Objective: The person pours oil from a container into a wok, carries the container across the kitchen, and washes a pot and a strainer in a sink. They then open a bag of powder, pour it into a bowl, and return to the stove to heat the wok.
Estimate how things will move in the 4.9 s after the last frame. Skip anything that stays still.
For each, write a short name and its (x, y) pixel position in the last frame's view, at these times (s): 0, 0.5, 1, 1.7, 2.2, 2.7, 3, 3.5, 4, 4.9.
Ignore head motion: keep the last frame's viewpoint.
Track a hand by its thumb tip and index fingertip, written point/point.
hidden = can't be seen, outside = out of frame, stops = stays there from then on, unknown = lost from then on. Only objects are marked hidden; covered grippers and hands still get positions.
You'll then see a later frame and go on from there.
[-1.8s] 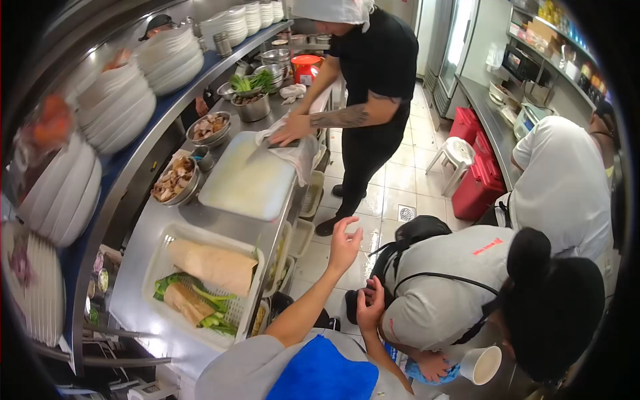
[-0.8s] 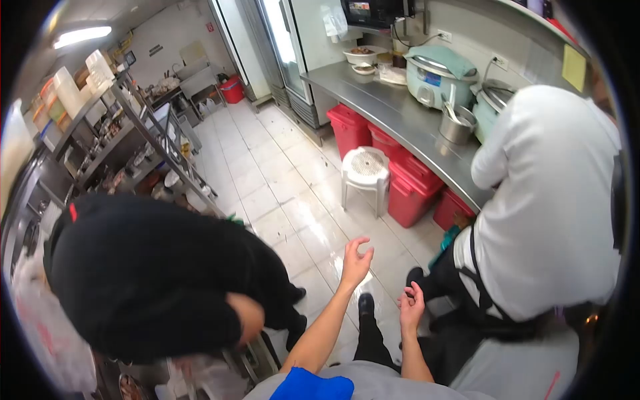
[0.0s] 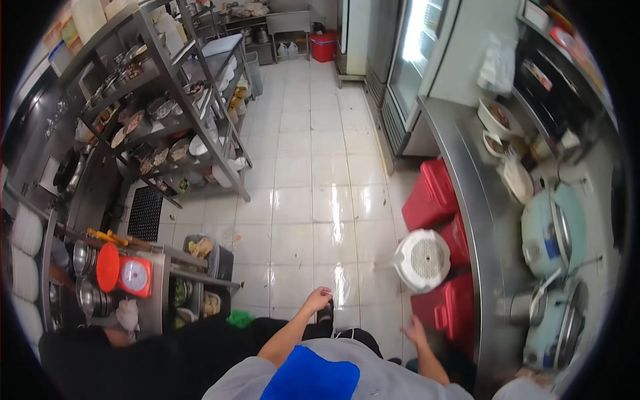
left hand: (332, 295)/(330, 291) (262, 204)/(256, 205) (272, 204)/(269, 210) (277, 66)/(276, 70) (266, 80)/(264, 82) (262, 54)/(261, 56) (263, 58)/(262, 61) (241, 44)/(241, 47) (228, 50)/(228, 53) (198, 60)/(197, 61)
right hand: (400, 331)/(411, 315) (398, 282)/(401, 278) (354, 103)/(358, 96) (342, 92)/(346, 90) (322, 62)/(326, 64) (313, 45)/(313, 46) (284, 20)/(283, 20) (262, 28)/(261, 29) (223, 25)/(221, 25) (191, 27)/(191, 28)

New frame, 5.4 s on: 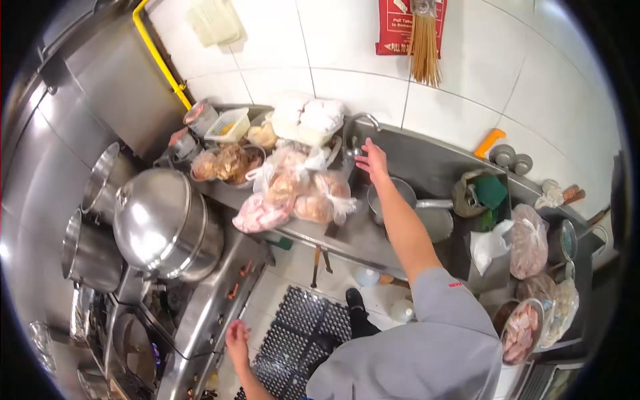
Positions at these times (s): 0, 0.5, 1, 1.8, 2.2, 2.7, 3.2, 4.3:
metal faucet handle: (353, 152) (353, 152) (353, 152) (353, 152) (353, 152) (353, 152) (353, 152) (371, 169)
left hand: (242, 327)/(242, 324) (336, 257)/(337, 251) (390, 161)/(390, 160) (402, 167)/(401, 168) (400, 168)/(399, 169) (399, 169)/(399, 169) (400, 167)/(402, 171) (382, 178)/(382, 178)
right hand: (368, 138)/(365, 141) (370, 153)/(371, 158) (448, 163)/(451, 163) (469, 187)/(467, 188) (468, 190)/(466, 192) (469, 164)/(476, 171) (408, 164)/(402, 168) (378, 164)/(378, 166)

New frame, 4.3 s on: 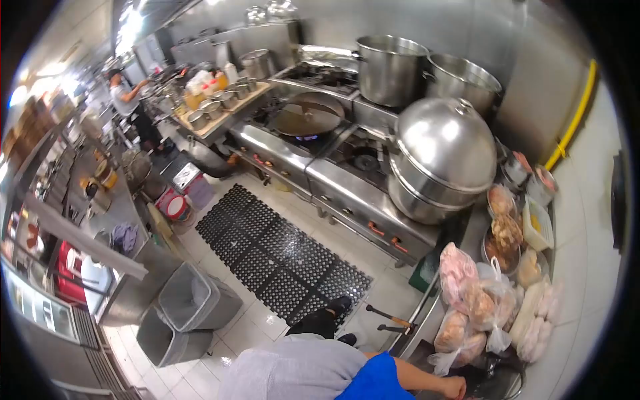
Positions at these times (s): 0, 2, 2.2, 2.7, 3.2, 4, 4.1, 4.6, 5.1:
lavender cloth: (120, 234) (120, 234) (120, 234) (120, 234) (120, 234) (116, 218) (112, 218) (131, 171) (154, 169)
left hand: outside (213, 280)/(213, 281) (176, 235)/(177, 236) (133, 240)/(127, 239) (125, 225)/(124, 229) (98, 214)/(99, 220) (95, 210)/(94, 216) (120, 160)/(120, 161) (140, 157)/(141, 160)
right hand: (472, 397)/(470, 395) (340, 248)/(339, 252) (312, 227)/(313, 231) (268, 197)/(270, 200) (205, 173)/(207, 176) (147, 193)/(147, 196) (148, 195)/(147, 198) (127, 173)/(123, 166) (137, 153)/(126, 151)

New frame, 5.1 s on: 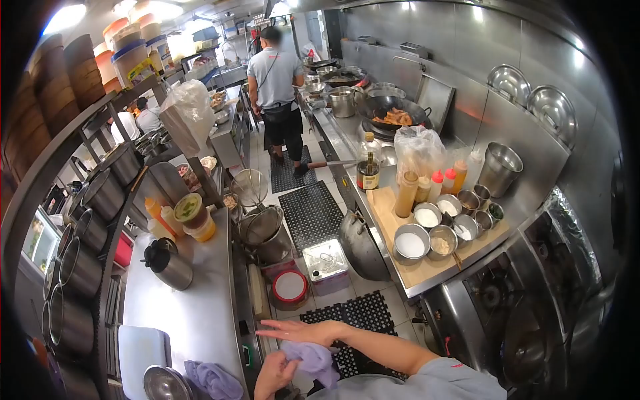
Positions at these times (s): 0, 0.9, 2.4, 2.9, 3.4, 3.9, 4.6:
lavender cloth: (312, 360) (319, 350) hidden (205, 346) (205, 346) (205, 346) (242, 356)
lavender cloth: (213, 380) (213, 380) (213, 380) (213, 380) (216, 374) (221, 394) (230, 386)
left hand: (296, 358)/(293, 357) (313, 348)/(312, 345) (226, 325)/(217, 317) (292, 322)/(287, 313) (223, 381)/(210, 379) outside/(204, 397) (237, 396)/(225, 392)
right hand: (294, 359)/(259, 333) (323, 338)/(287, 319) (381, 354)/(380, 350) (418, 385)/(416, 383) (410, 357)/(409, 354) (244, 370)/(235, 356) (246, 367)/(245, 356)

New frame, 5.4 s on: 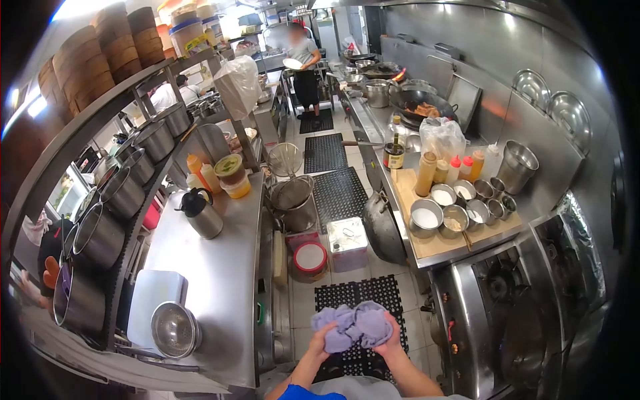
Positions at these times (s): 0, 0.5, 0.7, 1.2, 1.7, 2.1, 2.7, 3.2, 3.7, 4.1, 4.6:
lavender cloth: (371, 324) (397, 331) (405, 334) (402, 340) (400, 347) (393, 344) (398, 346) (411, 344) (392, 352) (398, 353) (404, 347)
lavender cloth: (334, 328) (372, 336) (379, 339) (391, 345) (372, 342) (380, 344) (383, 349) (345, 342) (377, 355) (384, 356) (386, 348)
left hand: (337, 325)/(341, 320) (376, 331)/(371, 321) (383, 333)/(379, 324) (394, 353)/(385, 328) (374, 339)/(368, 323) (383, 341)/(375, 324) (387, 356)/(383, 328) (343, 337)/(347, 331) (380, 348)/(378, 339) (388, 348)/(386, 341) (386, 339)/(386, 337)
right hand: (386, 314)/(370, 311) (412, 324)/(398, 319) (420, 328)/(406, 323) (416, 333)/(401, 328) (416, 339)/(401, 335) (407, 337)/(392, 332) (411, 337)/(393, 332) (431, 337)/(416, 329) (403, 341)/(392, 338) (411, 340)/(399, 338) (418, 336)/(406, 334)

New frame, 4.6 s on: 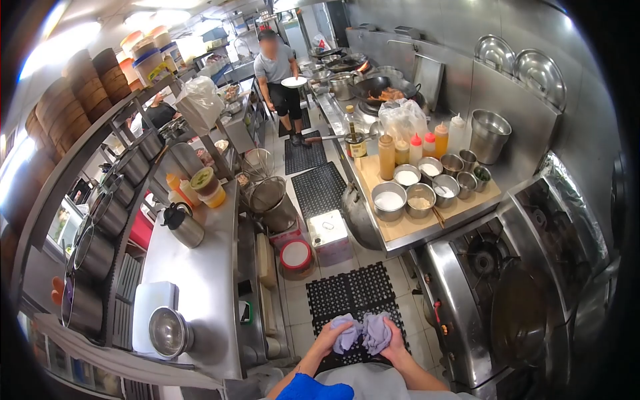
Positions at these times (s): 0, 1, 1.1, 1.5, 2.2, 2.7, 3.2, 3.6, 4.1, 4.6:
lavender cloth: (376, 332) (394, 333) (394, 331) (386, 334) outside (531, 388) (538, 367) (537, 366) (535, 367) (551, 359)
lavender cloth: (345, 332) (328, 322) (318, 330) (302, 341) (370, 300) (485, 258) (503, 264) (504, 265) (508, 265) (513, 249)
left hand: (351, 324)/(353, 322) (333, 312)/(333, 313) (323, 320)/(321, 323) (308, 330)/(306, 338) (377, 291)/(371, 290) (490, 249)/(485, 250) (511, 256)/(505, 259) (514, 261)/(507, 262) (516, 260)/(512, 262) (522, 246)/(517, 247)
right hand: (386, 319)/(373, 318) (408, 318)/(390, 319) (410, 318)/(391, 318) (400, 325)/(385, 323) outside (540, 384)/(537, 384) (546, 363)/(543, 361) (544, 359)/(542, 358) (544, 360)/(543, 359) (560, 350)/(556, 350)

